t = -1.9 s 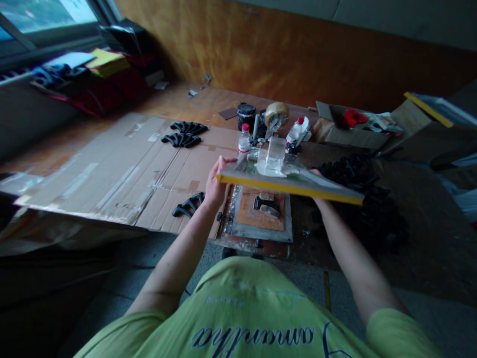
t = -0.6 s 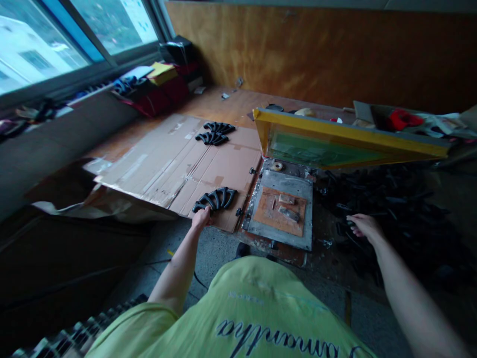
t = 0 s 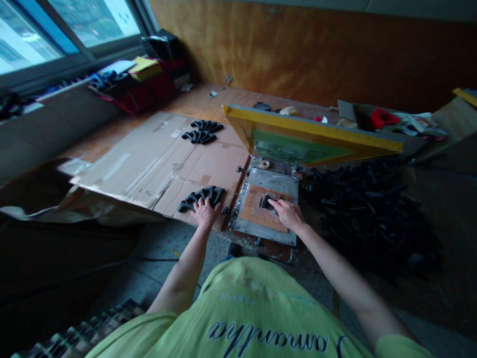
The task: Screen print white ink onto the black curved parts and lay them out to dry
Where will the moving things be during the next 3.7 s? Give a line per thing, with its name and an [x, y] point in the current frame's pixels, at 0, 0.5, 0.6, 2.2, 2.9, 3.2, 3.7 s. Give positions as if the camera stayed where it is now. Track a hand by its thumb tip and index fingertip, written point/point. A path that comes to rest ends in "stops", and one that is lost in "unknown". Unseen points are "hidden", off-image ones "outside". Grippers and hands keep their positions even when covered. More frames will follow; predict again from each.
yellow-edged printing screen frame: [298, 140] [298, 140] [298, 140] [284, 190] [265, 198] stops
ink-covered squeegee: [283, 156] [283, 156] [283, 156] [283, 156] [274, 182] [266, 199] [267, 204]
bunch of black curved parts: [203, 198] [194, 184] [189, 172] [189, 149] stops
left hand: [220, 203]/[209, 198] [211, 192]/[205, 189] [205, 182]/[200, 178] [235, 166]/[241, 173] [242, 200]/[240, 193] stops

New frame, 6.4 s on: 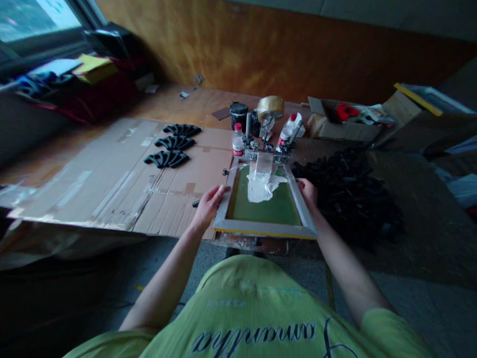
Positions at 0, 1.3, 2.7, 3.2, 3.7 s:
yellow-edged printing screen frame: [262, 198] [260, 202] [273, 140] [279, 137] [259, 202]
ink-covered squeegee: [264, 167] [262, 174] hidden hidden [264, 179]
black curved part: hidden hidden [305, 204] [257, 202] hidden
left hand: [224, 187]/[229, 188] [231, 202]/[226, 193] [202, 207]/[198, 214] [212, 138]/[227, 139] [231, 203]/[226, 195]

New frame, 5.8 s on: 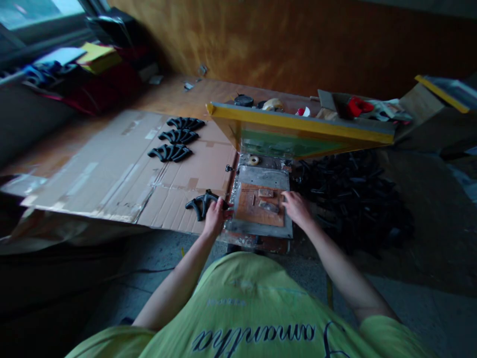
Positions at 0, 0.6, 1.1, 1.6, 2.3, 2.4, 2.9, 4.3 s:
yellow-edged printing screen frame: [287, 134] [287, 134] [285, 131] [264, 199] [261, 199] [260, 198] [262, 199] [298, 131]
ink-covered squeegee: hidden hidden hidden [269, 166] [267, 198] [263, 194] [268, 169] hidden
black curved part: [212, 197] [200, 202] [185, 208] stops
black curved part: [284, 198] [283, 194] [263, 200] hidden hidden hidden hidden [180, 214]
right hand: [283, 206]/[281, 202] [283, 191]/[289, 190] [267, 198]/[266, 196] [295, 189]/[290, 189] [268, 206]/[266, 206] [267, 202]/[264, 203] [273, 169]/[275, 155] [314, 194]/[310, 194]

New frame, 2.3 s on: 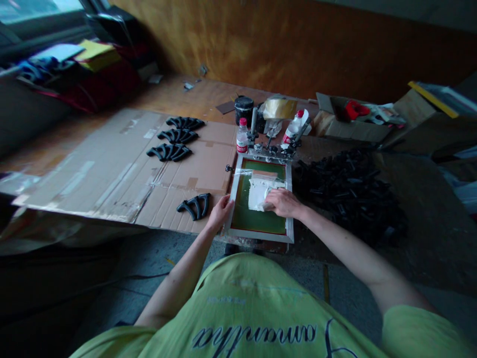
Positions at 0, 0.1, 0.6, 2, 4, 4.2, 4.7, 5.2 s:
yellow-edged printing screen frame: [260, 199] [260, 198] [261, 200] [297, 132] hidden [260, 199] [260, 199] [281, 164]
ink-covered squeegee: [267, 198] [264, 194] [268, 170] hidden [261, 180] [263, 204] [263, 196] [274, 142]
black curved part: hidden hidden hidden [311, 190] hidden hidden hidden [263, 199]
left hand: [233, 201]/[232, 197] [233, 201]/[231, 196] [231, 192]/[231, 188] [189, 211]/[194, 221] unknown
right hand: [268, 205]/[266, 206] [267, 202]/[265, 203] [274, 169]/[276, 155] [313, 195]/[309, 195] [265, 185]/[265, 179] [268, 205]/[264, 208] [261, 203]/[260, 198] [294, 175]/[293, 179]

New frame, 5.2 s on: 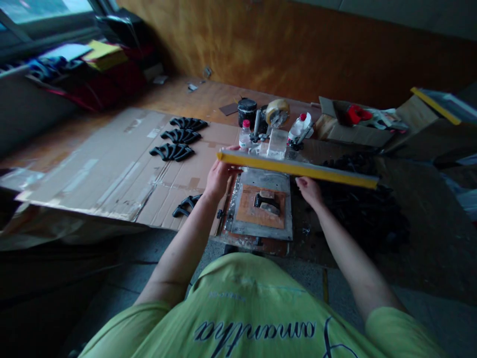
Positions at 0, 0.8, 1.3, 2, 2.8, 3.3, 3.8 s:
yellow-edged printing screen frame: [283, 166] [297, 140] [297, 140] [297, 140] [297, 140] [297, 141] [264, 202]
ink-covered squeegee: [277, 144] hidden hidden hidden hidden hidden [273, 179]
bunch of black curved parts: hidden hidden [193, 207] [190, 203] [160, 168] [163, 171] [163, 171]
black curved part: [265, 201] [187, 204] [174, 217] hidden hidden hidden hidden
black curved part: hidden hidden [305, 196] [257, 198] [254, 195] [263, 200] hidden
left hand: [225, 151]/[239, 151] [194, 201]/[199, 206] [185, 213]/[186, 223] [207, 208]/[199, 205] [176, 177]/[168, 170] [220, 120]/[240, 131] [238, 203]/[232, 191]
right hand: [296, 177]/[295, 181] [314, 198]/[304, 194] [308, 200]/[305, 195] [267, 203]/[259, 199] [263, 201]/[259, 194] [263, 216]/[259, 211] [273, 180]/[276, 165]

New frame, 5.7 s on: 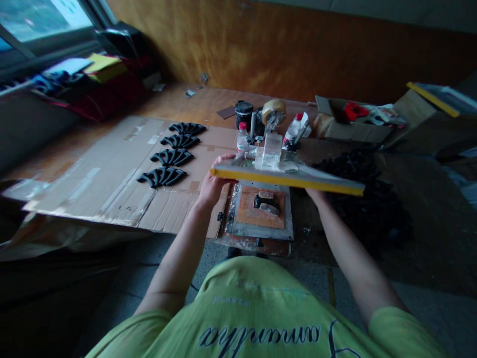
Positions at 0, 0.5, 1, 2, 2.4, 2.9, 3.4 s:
yellow-edged printing screen frame: [279, 172] [276, 139] [276, 139] [267, 200] [262, 202] [261, 201] [267, 199]
ink-covered squeegee: [272, 150] [272, 150] [272, 150] [272, 150] [261, 187] [262, 204] [269, 167]
black curved part: [264, 202] [251, 205] [206, 204] stops
left hand: [223, 160]/[234, 160] [258, 205]/[262, 214] [213, 209]/[205, 215] [225, 182]/[232, 184] [236, 202]/[233, 196] [236, 202]/[233, 196] [230, 184]/[233, 187]
right hand: [295, 173]/[296, 173] [259, 208]/[261, 208] [322, 210]/[316, 209] unknown

